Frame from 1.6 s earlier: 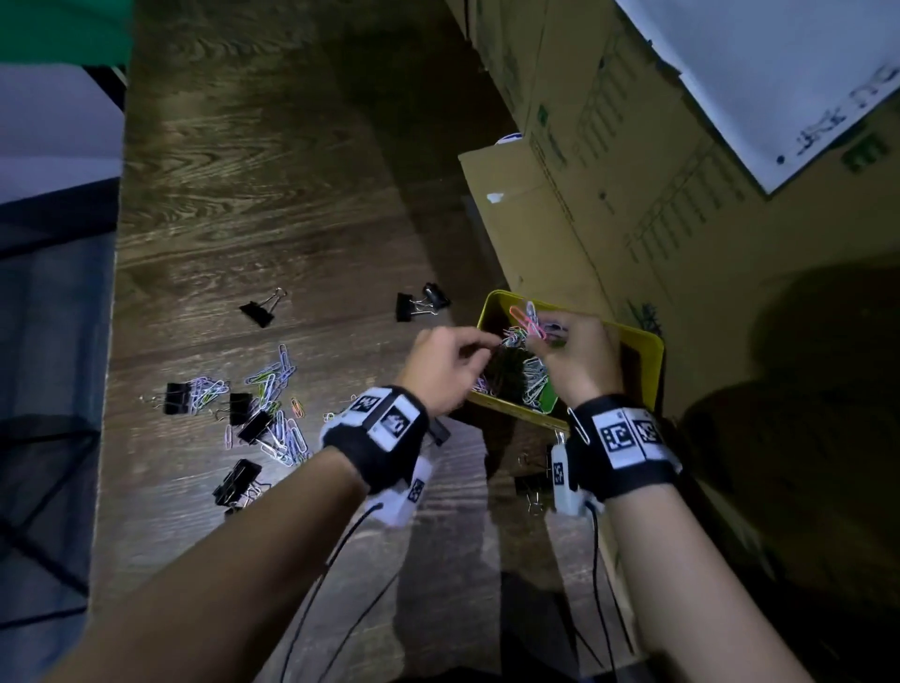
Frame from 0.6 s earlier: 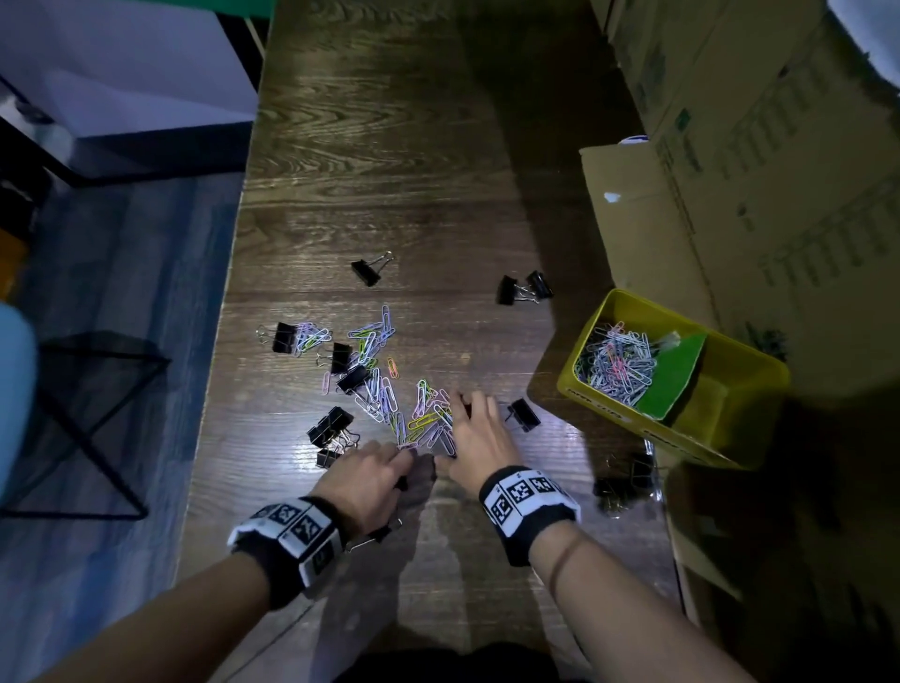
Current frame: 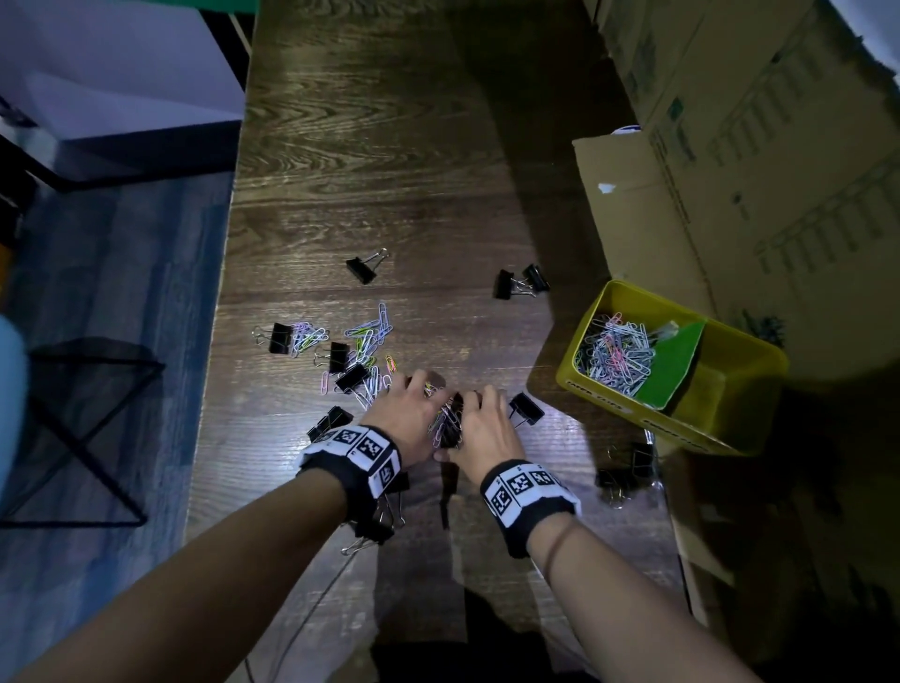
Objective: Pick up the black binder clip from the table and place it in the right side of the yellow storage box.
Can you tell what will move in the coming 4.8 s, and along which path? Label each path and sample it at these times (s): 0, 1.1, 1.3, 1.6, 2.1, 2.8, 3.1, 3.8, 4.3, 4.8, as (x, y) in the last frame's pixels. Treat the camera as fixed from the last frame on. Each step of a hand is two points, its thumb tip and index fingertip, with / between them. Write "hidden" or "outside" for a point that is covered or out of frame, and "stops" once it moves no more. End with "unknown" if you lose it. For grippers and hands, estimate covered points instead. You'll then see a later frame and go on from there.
bunch of colored paper clips: (446, 418) (442, 416) (425, 379) (475, 314) (655, 331) (625, 355) hidden hidden hidden hidden
bunch of colored paper clips: (377, 393) (377, 393) (377, 393) (377, 393) (377, 393) (377, 393) (390, 399) (421, 414) (422, 422) (425, 420)
left hand: (437, 446)/(452, 388) (418, 410)/(424, 402) (417, 392)/(413, 384) (472, 329)/(471, 323) (623, 347)/(620, 350) (372, 404)/(390, 399) (415, 439)/(428, 402) (376, 409)/(400, 362) (403, 440)/(428, 376) (408, 428)/(427, 397)
right hand: (436, 451)/(465, 397) (461, 423)/(464, 426) (462, 418)/(461, 406) (529, 391)/(533, 369) (678, 328)/(678, 311) (490, 401)/(479, 391) (425, 458)/(452, 388) (406, 445)/(437, 384) (416, 449)/(446, 385) (443, 432)/(434, 415)

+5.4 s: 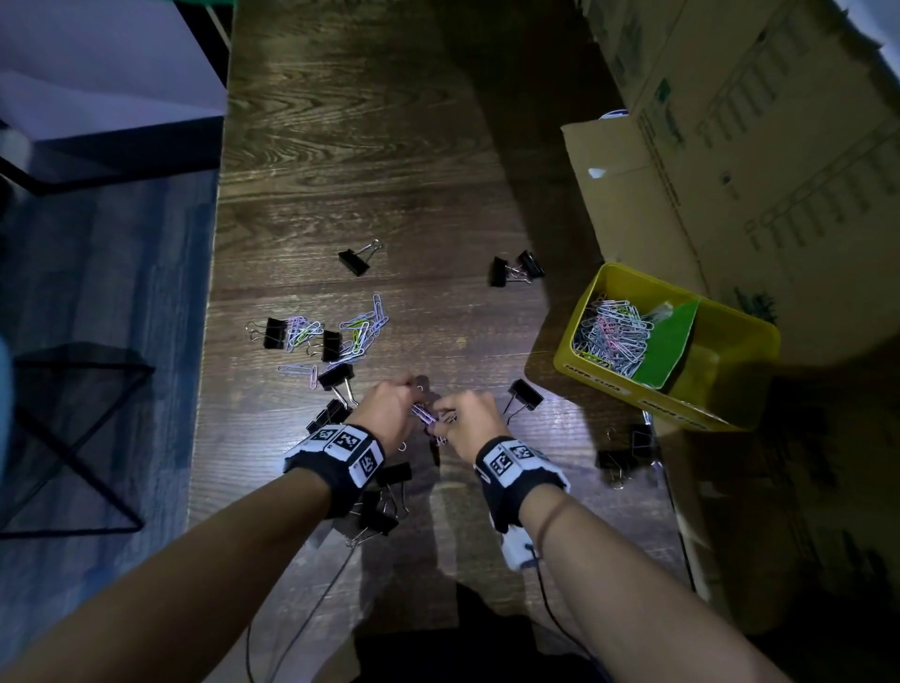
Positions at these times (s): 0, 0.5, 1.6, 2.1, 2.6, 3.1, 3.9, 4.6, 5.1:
bunch of colored paper clips: (427, 418) (437, 419) (622, 318) (617, 336) hidden hidden hidden hidden hidden
left hand: (413, 420)/(434, 400) (416, 411)/(423, 408) (562, 299)/(573, 299) (389, 436)/(418, 395) (403, 430)/(416, 416) (406, 423)/(405, 405) (395, 399)/(410, 407) (406, 445)/(408, 438) (470, 385)/(464, 393)
right hand: (433, 425)/(431, 410) (442, 423)/(442, 405) (625, 305)/(625, 298) (457, 425)/(439, 380) (436, 430)/(433, 406) (443, 433)/(444, 424) (459, 438)/(457, 436) (457, 457)/(460, 439) (488, 448)/(476, 438)

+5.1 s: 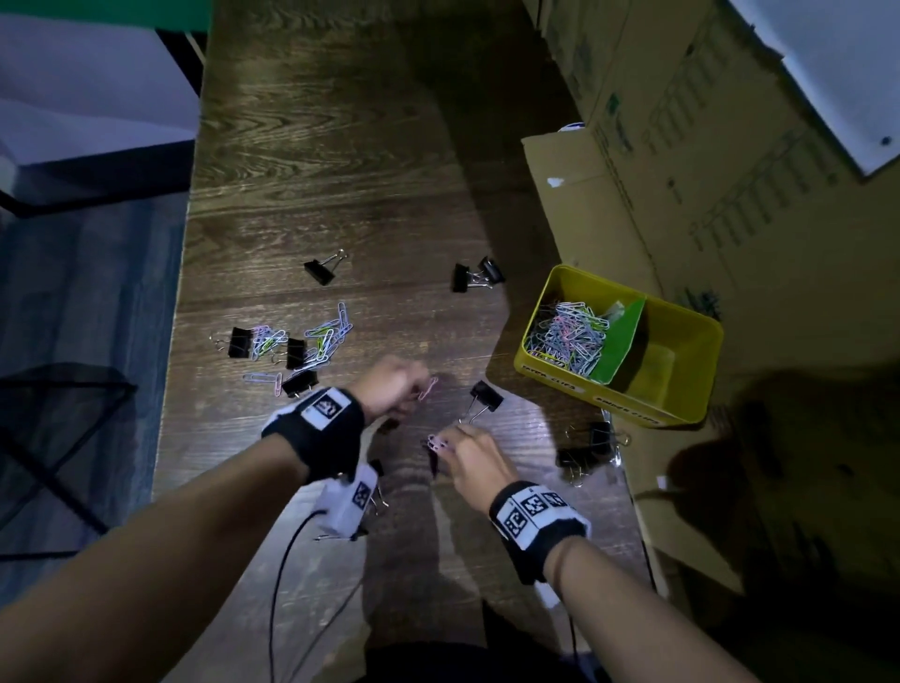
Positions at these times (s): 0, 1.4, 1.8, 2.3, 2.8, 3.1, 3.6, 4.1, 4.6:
black binder clip: (240, 342) (240, 342) (240, 342) (239, 340) (238, 338) (230, 337) (217, 335) (204, 333) (204, 333)
black binder clip: (295, 353) (295, 353) (295, 353) (278, 307) stops
black binder clip: (300, 383) (299, 384) (322, 404) (355, 429) stops
bunch of colored paper clips: (328, 337) (328, 337) (328, 337) (328, 337) (317, 346) (315, 347) (305, 352) (289, 361) (304, 366)
left hand: (426, 386)/(419, 393) (286, 437)/(292, 417) (250, 390)/(263, 372) (274, 312)/(273, 301) (244, 345)/(245, 324) (235, 331)/(246, 319) (272, 382)/(294, 350) (249, 379)/(263, 331) (291, 394)/(302, 353)
right hand: (448, 449)/(438, 440) (312, 389)/(308, 367) (300, 415)/(311, 399) (330, 361)/(332, 341) (316, 375)/(314, 333) (315, 375)/(312, 336) (302, 385)/(314, 318) (289, 391)/(310, 313) (308, 388)/(311, 342)

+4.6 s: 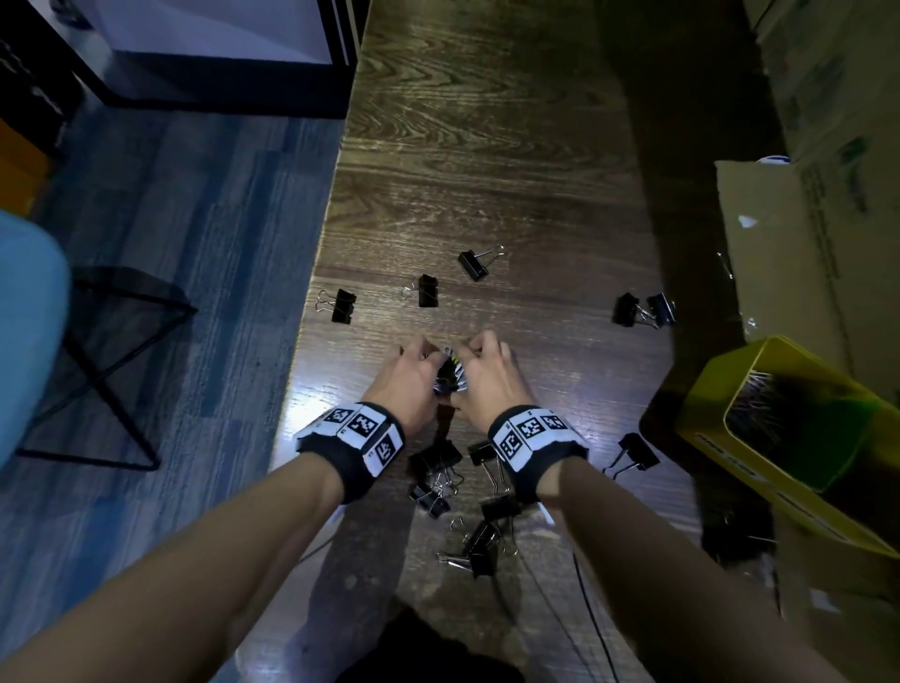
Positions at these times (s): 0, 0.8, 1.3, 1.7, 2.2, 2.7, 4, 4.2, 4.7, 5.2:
bunch of colored paper clips: (450, 372) (469, 369) (776, 356) (860, 398) (839, 420) hidden hidden hidden hidden hidden
small bunch of colored paper clips: hidden hidden hidden (510, 399) (492, 394) (477, 390) (531, 391) (552, 386) (534, 370) hidden
left hand: (427, 397)/(443, 353) (442, 374)/(435, 375) (698, 358)/(716, 351) (778, 407)/(777, 379) (574, 376)/(594, 377) (463, 401)/(436, 368) (430, 359)/(446, 358) (477, 367)/(463, 374) (466, 383)/(461, 379) (457, 387)/(457, 385)
right hand: (448, 395)/(457, 344) (477, 379)/(486, 367) (753, 393)/(793, 387) (839, 400)/(851, 396) (700, 374)/(698, 350) (471, 413)/(485, 369) (531, 395)/(522, 380) (547, 372)/(543, 375) (528, 364)/(527, 355) (502, 321)/(506, 359)

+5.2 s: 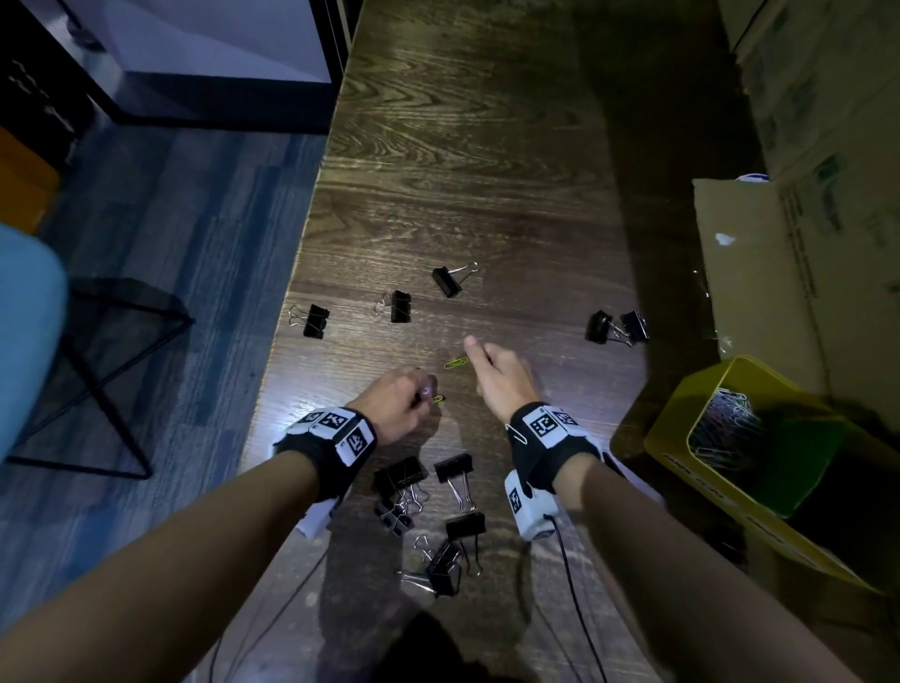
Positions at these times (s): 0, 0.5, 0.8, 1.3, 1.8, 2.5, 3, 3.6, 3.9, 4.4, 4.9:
black binder clip: (316, 321) (316, 321) (316, 321) (316, 321) (316, 321) (316, 321) (316, 321) (316, 321) (316, 321) (343, 315) hidden
black binder clip: (599, 327) (599, 327) (599, 327) (599, 327) (599, 327) (599, 327) (599, 327) (548, 396) (503, 423) (493, 418) (491, 417)
black binder clip: (634, 327) (634, 327) (634, 327) (634, 327) (634, 327) (634, 327) (634, 327) (584, 402) (543, 427) (520, 408) (519, 409)
bunch of black binder clips: (712, 562) (712, 562) (712, 562) (712, 562) (712, 562) (712, 562) (722, 572) (637, 506) (603, 514) (544, 528) (544, 528)
small bunch of colored paper clips: hidden hidden hidden (609, 427) (789, 422) (755, 452) hidden hidden hidden hidden hidden
left hand: (426, 403)/(426, 401) (426, 404)/(424, 400) (429, 415)/(424, 413) (502, 414)/(504, 417) (782, 428)/(788, 436) (642, 449)/(661, 423) (632, 412)/(652, 373) (576, 454)/(611, 429) (481, 398)/(506, 350) (407, 356)/(391, 305) (459, 311)/(453, 253)
right hand: (467, 338)/(473, 376) (453, 368)/(456, 359) (463, 376)/(455, 393) (602, 407)/(608, 421) (779, 419)/(770, 439) (787, 442)/(773, 416) (720, 566)/(711, 544) (593, 533)/(612, 470) (510, 489)/(530, 410) (490, 413)/(512, 346) (493, 439)/(515, 367)

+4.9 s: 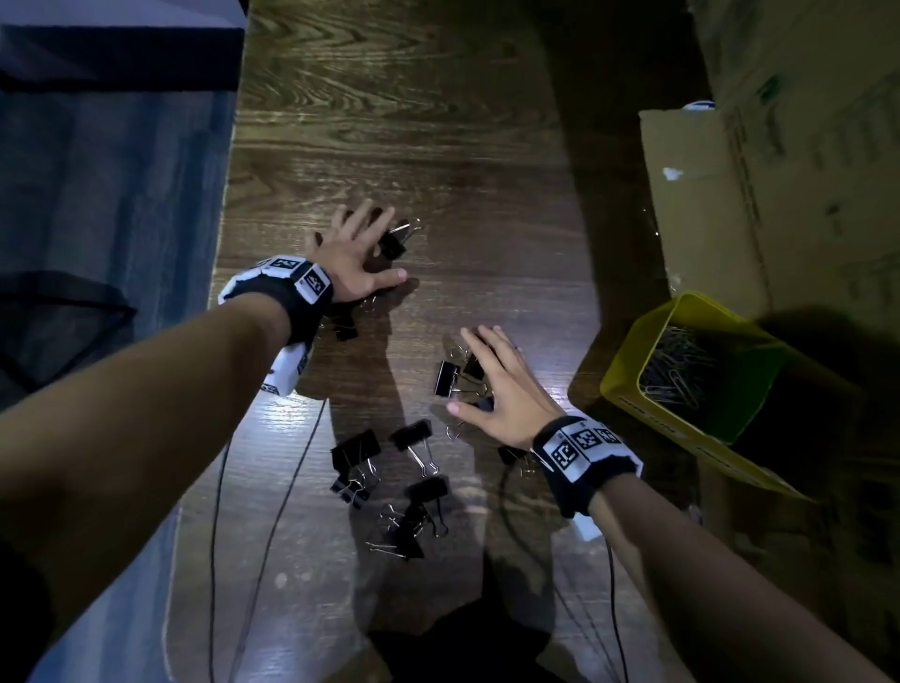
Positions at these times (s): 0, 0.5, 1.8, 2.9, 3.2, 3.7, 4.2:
black binder clip: (392, 245) (396, 366) (422, 391) (425, 388) (404, 391) (676, 405) hidden
black binder clip: (446, 379) (443, 389) (444, 417) stops
black binder clip: (474, 368) (483, 397) (474, 432) (476, 428) (506, 430) (817, 425) hidden
left hand: (404, 273)/(392, 210) (413, 404)/(413, 346) (426, 472)/(412, 449) (419, 402)/(442, 361) (405, 401)/(409, 366) (686, 383)/(683, 391) (869, 424)/(823, 406)
right hand: (449, 401)/(466, 325) (458, 448)/(471, 371) (471, 487)/(463, 464) (470, 453)/(486, 403) (493, 440)/(515, 407) (792, 403)/(782, 403) (843, 463)/(873, 429)

